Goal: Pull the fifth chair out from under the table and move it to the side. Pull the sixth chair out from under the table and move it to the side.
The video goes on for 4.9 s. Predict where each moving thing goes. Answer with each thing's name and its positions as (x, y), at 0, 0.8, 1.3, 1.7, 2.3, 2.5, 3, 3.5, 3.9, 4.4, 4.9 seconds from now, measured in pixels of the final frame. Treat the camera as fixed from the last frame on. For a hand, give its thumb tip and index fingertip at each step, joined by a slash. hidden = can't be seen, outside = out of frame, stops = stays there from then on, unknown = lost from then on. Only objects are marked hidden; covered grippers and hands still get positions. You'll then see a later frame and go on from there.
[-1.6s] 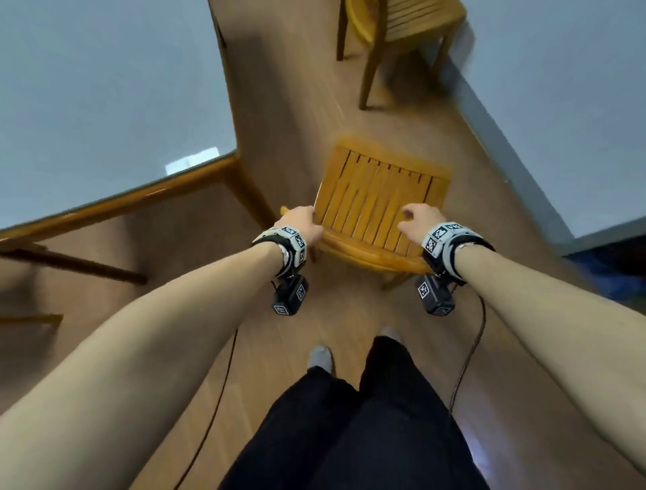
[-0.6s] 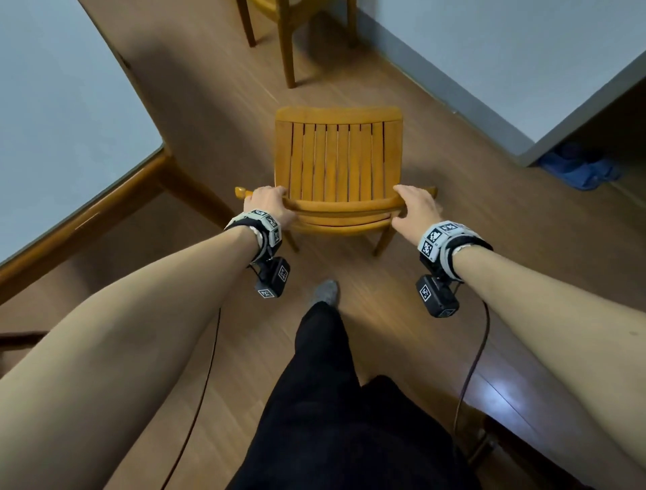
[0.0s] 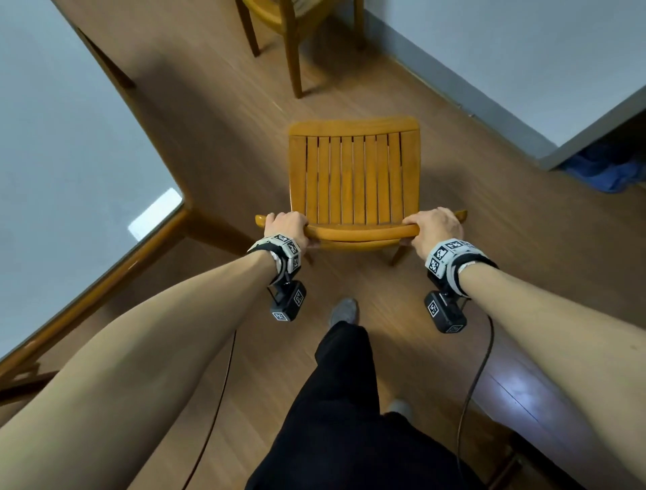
wooden slatted chair: (353, 197) (359, 105) (365, 47) (376, 33) (372, 32) (373, 29) (368, 27) (368, 27) (368, 27) hidden hidden
left hand: (320, 243)/(307, 238) (299, 64)/(313, 58) outside outside outside outside outside outside outside outside outside
right hand: (407, 238)/(406, 224) (383, 83)/(388, 76) outside outside outside outside outside outside outside outside outside

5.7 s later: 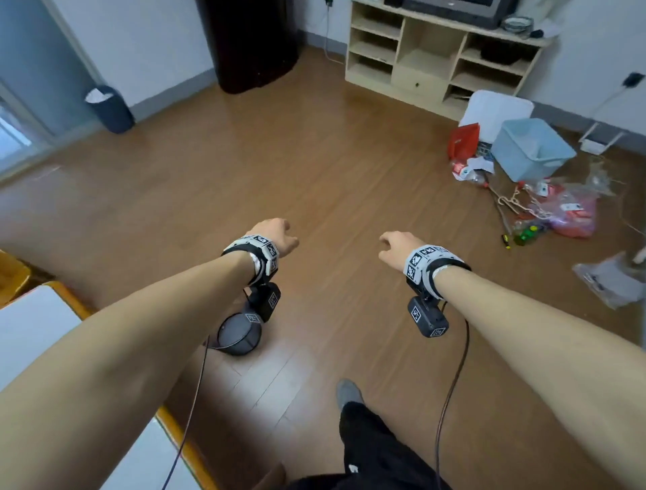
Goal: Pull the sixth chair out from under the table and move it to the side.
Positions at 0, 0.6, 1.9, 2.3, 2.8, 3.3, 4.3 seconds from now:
wooden slatted chair: (12, 275) (12, 275) (12, 275) (12, 275) (12, 275) (12, 275) outside
left hand: (294, 239)/(286, 226) (175, 150)/(168, 150) outside outside outside outside outside
right hand: (382, 252)/(381, 238) (238, 143)/(235, 141) outside outside outside outside outside

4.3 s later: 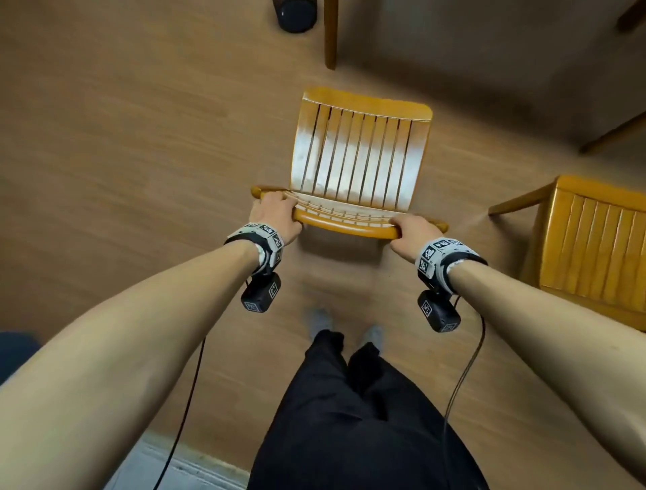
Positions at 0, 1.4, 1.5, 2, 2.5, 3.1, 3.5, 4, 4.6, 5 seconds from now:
wooden slatted chair: (355, 172) (361, 73) (348, 66) (257, 29) outside outside outside outside outside outside
left hand: (298, 221)/(295, 208) outside outside outside outside outside outside outside outside outside
right hand: (398, 241)/(391, 237) outside outside outside outside outside outside outside outside outside

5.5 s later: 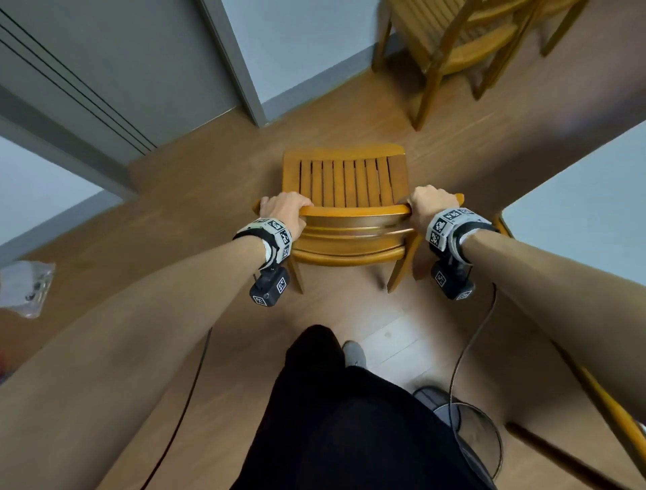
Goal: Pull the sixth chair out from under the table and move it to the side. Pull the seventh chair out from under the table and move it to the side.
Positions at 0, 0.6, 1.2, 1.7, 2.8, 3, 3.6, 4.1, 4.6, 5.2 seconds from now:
wooden slatted chair: (346, 207) (345, 107) (360, 54) (365, 41) (368, 43) (368, 43) (368, 43) (368, 43) hidden hidden
left hand: (306, 219)/(314, 209) (311, 71)/(315, 70) (348, 17)/(352, 16) (373, 27)/(379, 22) (396, 7)/outside outside (499, 59)/(514, 55) (596, 309)/(624, 311) outside outside
right hand: (409, 220)/(401, 215) (395, 76)/(391, 75) (422, 7)/(418, 7) outside/(436, 1) outside (475, 2)/outside (541, 156)/(560, 153) (576, 457)/(598, 462) outside outside

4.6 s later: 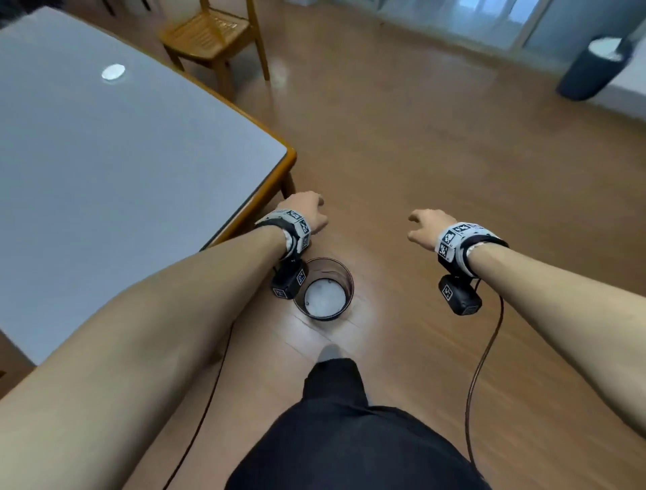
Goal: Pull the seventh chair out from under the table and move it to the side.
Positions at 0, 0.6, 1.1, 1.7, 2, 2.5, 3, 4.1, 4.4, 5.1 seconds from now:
wooden slatted chair: (214, 35) (214, 35) (214, 35) (214, 35) (214, 35) (214, 35) (214, 35) (211, 36) (208, 33) (165, 22)
left hand: (324, 218)/(323, 201) (397, 87)/(392, 82) (395, 2)/(387, 2) outside outside outside outside outside outside outside
right hand: (411, 234)/(411, 217) (470, 107)/(468, 102) (453, 18)/(448, 18) outside outside outside outside outside outside outside

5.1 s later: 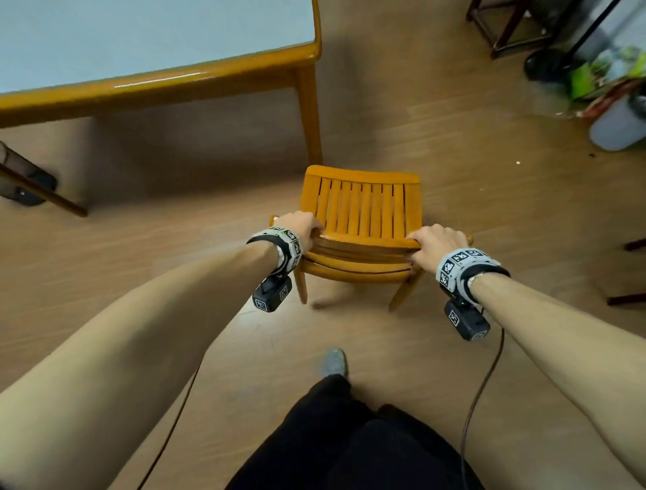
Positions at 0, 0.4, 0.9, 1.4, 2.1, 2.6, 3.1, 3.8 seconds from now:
wooden slatted chair: (360, 224) (389, 196) (395, 128) (387, 70) (368, 10) outside outside outside
left hand: (313, 237)/(320, 238) (355, 172)/(361, 172) (378, 73)/(380, 75) (372, 5)/(378, 2) outside outside outside outside
right hand: (407, 253)/(408, 252) (437, 195)/(440, 195) (453, 84)/(450, 73) (438, 5)/(436, 2) outside outside outside outside

